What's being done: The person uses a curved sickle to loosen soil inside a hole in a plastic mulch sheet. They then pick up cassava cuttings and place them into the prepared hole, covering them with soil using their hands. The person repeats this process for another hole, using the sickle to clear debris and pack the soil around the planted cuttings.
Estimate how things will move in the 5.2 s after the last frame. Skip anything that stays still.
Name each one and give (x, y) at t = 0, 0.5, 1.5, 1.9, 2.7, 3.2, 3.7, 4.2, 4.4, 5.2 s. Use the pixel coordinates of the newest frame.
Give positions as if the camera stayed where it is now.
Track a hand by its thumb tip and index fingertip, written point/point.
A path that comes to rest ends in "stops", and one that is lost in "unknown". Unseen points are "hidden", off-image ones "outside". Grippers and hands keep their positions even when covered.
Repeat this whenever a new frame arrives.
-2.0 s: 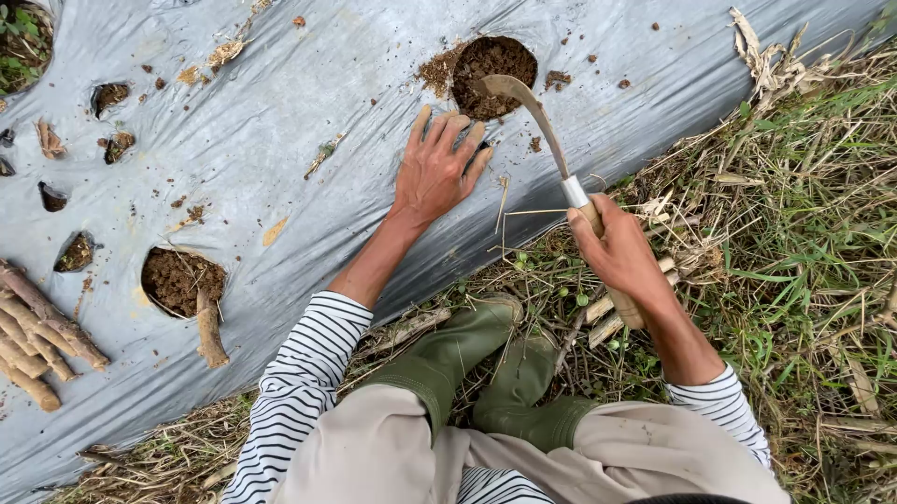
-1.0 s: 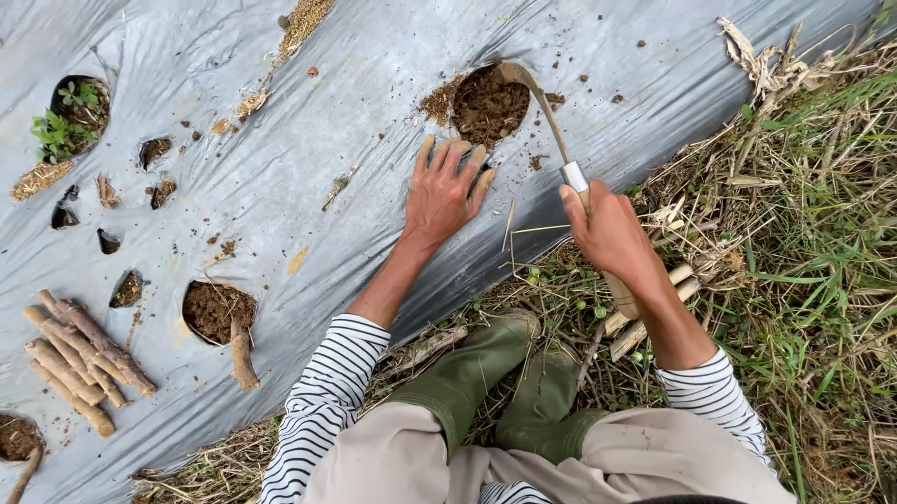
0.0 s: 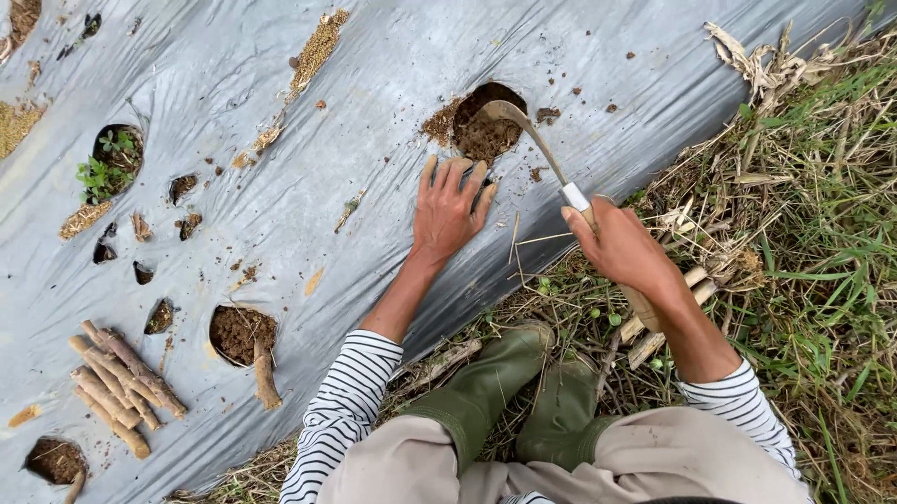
curved sickle with wooden handle: (573, 195) (563, 191) (581, 183) (584, 184) (610, 203) (656, 189) (704, 119) (683, 154) (653, 129) (712, 134)
left hand: (493, 185)/(485, 164) (494, 186)/(486, 164) (503, 187)/(494, 163) (504, 187)/(494, 161) (504, 184)/(495, 156) (511, 183)/(497, 153) (520, 189)/(506, 157) (515, 188)/(503, 166) (515, 188)/(507, 163) (520, 184)/(510, 160)
right hand: (570, 220)/(581, 236) (557, 213)/(576, 221) (565, 207)/(587, 216) (568, 212)/(589, 223) (603, 227)/(615, 242) (655, 206)/(664, 201) (677, 128)/(742, 126) (656, 161)/(739, 160) (627, 144)/(694, 140) (685, 143)/(764, 148)

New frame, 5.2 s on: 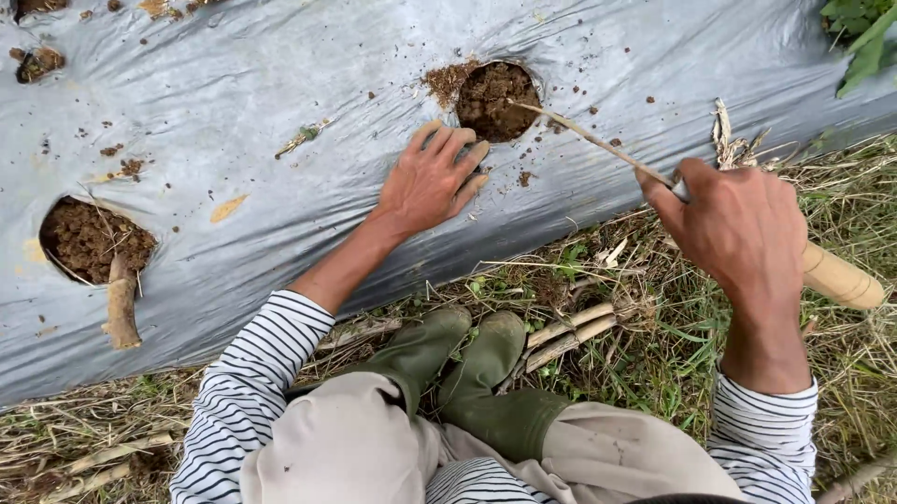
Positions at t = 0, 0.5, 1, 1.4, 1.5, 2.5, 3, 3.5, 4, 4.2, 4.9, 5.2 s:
curved sickle with wooden handle: (664, 182) (601, 172) (596, 181) (610, 195) (592, 187) (593, 179) (576, 125) (594, 135) (598, 202) (563, 186) (541, 184) (540, 192)
handful of brown soil: hidden hidden hidden hidden hidden hidden hidden (499, 127) (368, 81) (342, 65) stops
left hand: (485, 173)/(482, 146) (493, 171)/(485, 145) (489, 174)/(482, 145) (477, 153)/(458, 100) (469, 137)/(436, 75) (487, 134)/(498, 81) (495, 135)/(491, 116) (517, 132)/(504, 118) (394, 89)/(378, 59) (431, 110)/(414, 46) (471, 180)/(471, 142) (472, 181)/(469, 145)
right hand: (646, 182)/(693, 207) (579, 175)/(605, 207) (588, 183)/(587, 226) (597, 195)/(600, 244) (581, 185)/(581, 230) (579, 181)/(574, 228) (564, 128)/(556, 170) (584, 139)/(568, 174) (590, 215)/(586, 235) (556, 190)/(553, 211) (533, 195)/(535, 201) (530, 201)/(528, 212)

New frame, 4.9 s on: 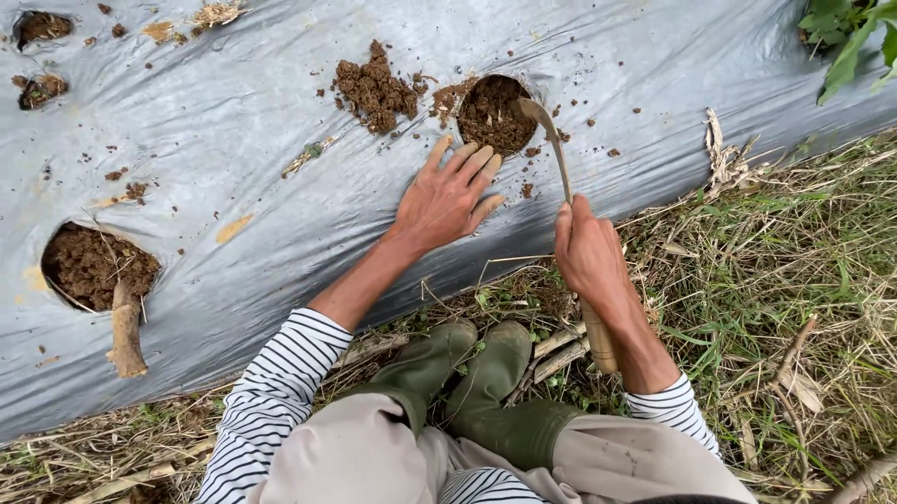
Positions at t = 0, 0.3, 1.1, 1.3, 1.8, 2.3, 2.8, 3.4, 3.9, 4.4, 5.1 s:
curved sickle with wooden handle: (569, 200) (568, 207) (588, 178) (580, 187) (543, 193) (591, 206) (607, 187) (633, 200) (581, 182) (600, 185) (563, 194)
left hand: (500, 199)/(497, 162) (500, 200)/(496, 165) (492, 203)/(488, 165) (488, 204)/(485, 166) (486, 199)/(479, 170) (486, 204)/(481, 174) (490, 206)/(485, 176) (493, 206)/(488, 176) (493, 202)/(488, 177) (488, 199)/(485, 174) (483, 204)/(480, 180)
right hand: (563, 211)/(562, 215) (559, 217)/(555, 227) (576, 181)/(586, 191) (576, 189)/(587, 204) (538, 200)/(546, 201) (581, 208)/(606, 226) (587, 190)/(627, 193) (624, 200)/(656, 225) (568, 185)/(571, 206) (586, 187)/(595, 212) (553, 189)/(560, 214)

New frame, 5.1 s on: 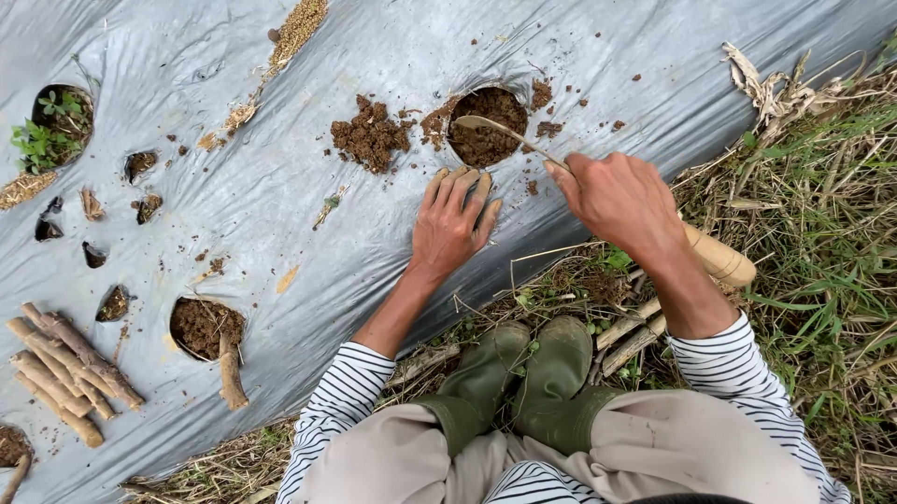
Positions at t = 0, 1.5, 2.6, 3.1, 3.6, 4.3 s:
curved sickle with wooden handle: (572, 172) (610, 187) (579, 124) (588, 115) (575, 172) (586, 141)
left hand: (497, 199)/(488, 177) (490, 143)/(492, 132) (512, 141)/(508, 125) (502, 121)/(488, 117) (398, 81)/(392, 43) (487, 160)/(455, 104)
right hand: (556, 170)/(577, 193) (601, 188)/(620, 214) (558, 112)/(575, 142) (559, 116)/(575, 143) (563, 183)/(557, 176) (587, 171)/(582, 134)

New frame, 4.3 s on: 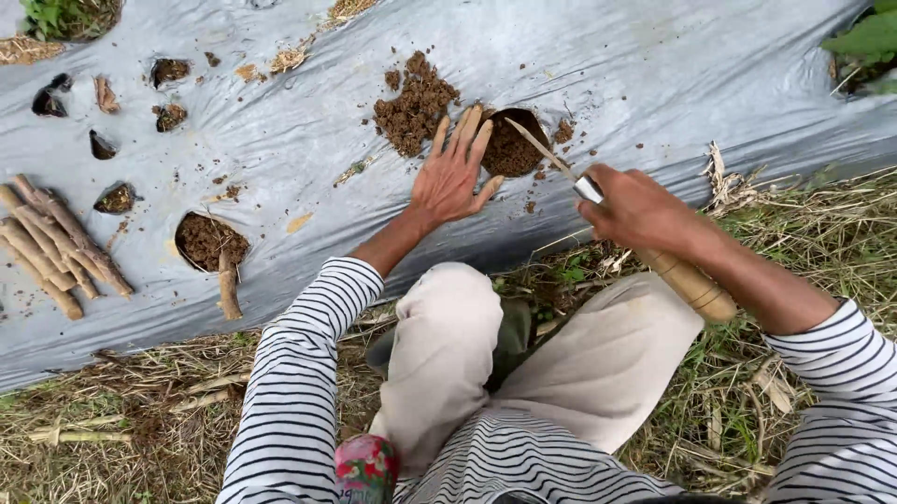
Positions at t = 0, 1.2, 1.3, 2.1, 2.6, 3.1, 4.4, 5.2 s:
curved sickle with wooden handle: (590, 190) (562, 222) (548, 227) (547, 216) (545, 221) (568, 217) (571, 216) (541, 225)
left hand: (502, 175)/(490, 120) (469, 253)/(452, 218) (462, 260)/(445, 226) (492, 206)/(487, 164) (494, 206)/(490, 203) (497, 197)/(493, 178) (481, 212)/(502, 166) (475, 199)/(491, 162)
right hand: (585, 214)/(587, 183) (547, 234)/(562, 227) (538, 238)/(547, 231) (532, 224)/(550, 226) (536, 229)/(552, 230) (551, 219)/(560, 239) (552, 218)/(560, 242) (536, 240)/(546, 242)

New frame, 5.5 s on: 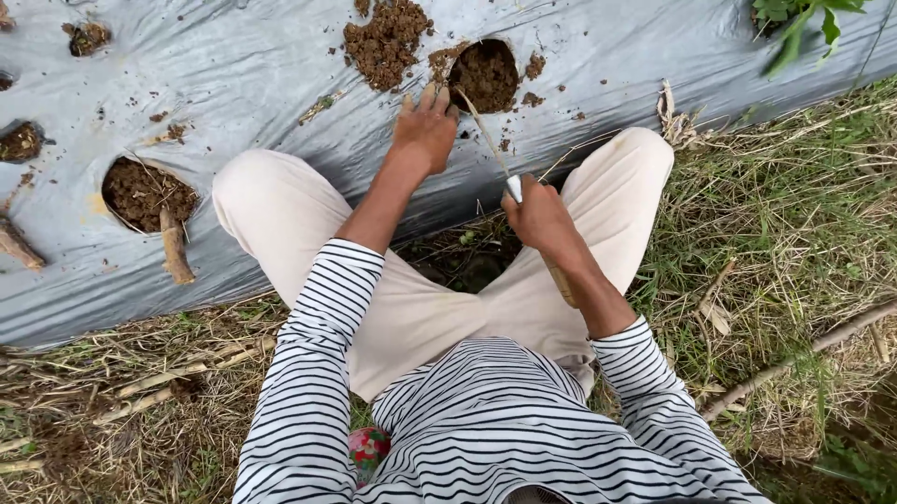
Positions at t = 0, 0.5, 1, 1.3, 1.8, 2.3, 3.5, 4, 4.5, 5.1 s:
curved sickle with wooden handle: (514, 186) (548, 171) (559, 171) (562, 175) (521, 176) (541, 181) (554, 152) (543, 121) (581, 141) (573, 97)
left hand: (432, 145)/(451, 104) (429, 164)/(451, 107) (445, 169)/(453, 115) (451, 166)/(453, 121) (455, 168)/(456, 112) (453, 169)/(456, 125) (459, 165)/(455, 115) (451, 167)/(446, 112) (457, 154)/(456, 116) (508, 90)/(492, 81)
right hand: (512, 201)/(521, 201) (548, 186)/(557, 185) (543, 181)/(544, 195) (542, 183)/(541, 195) (511, 182)/(508, 188) (518, 187)/(526, 192) (544, 171)/(556, 171) (540, 134)/(553, 133) (575, 162)/(589, 167) (552, 107)/(557, 110)

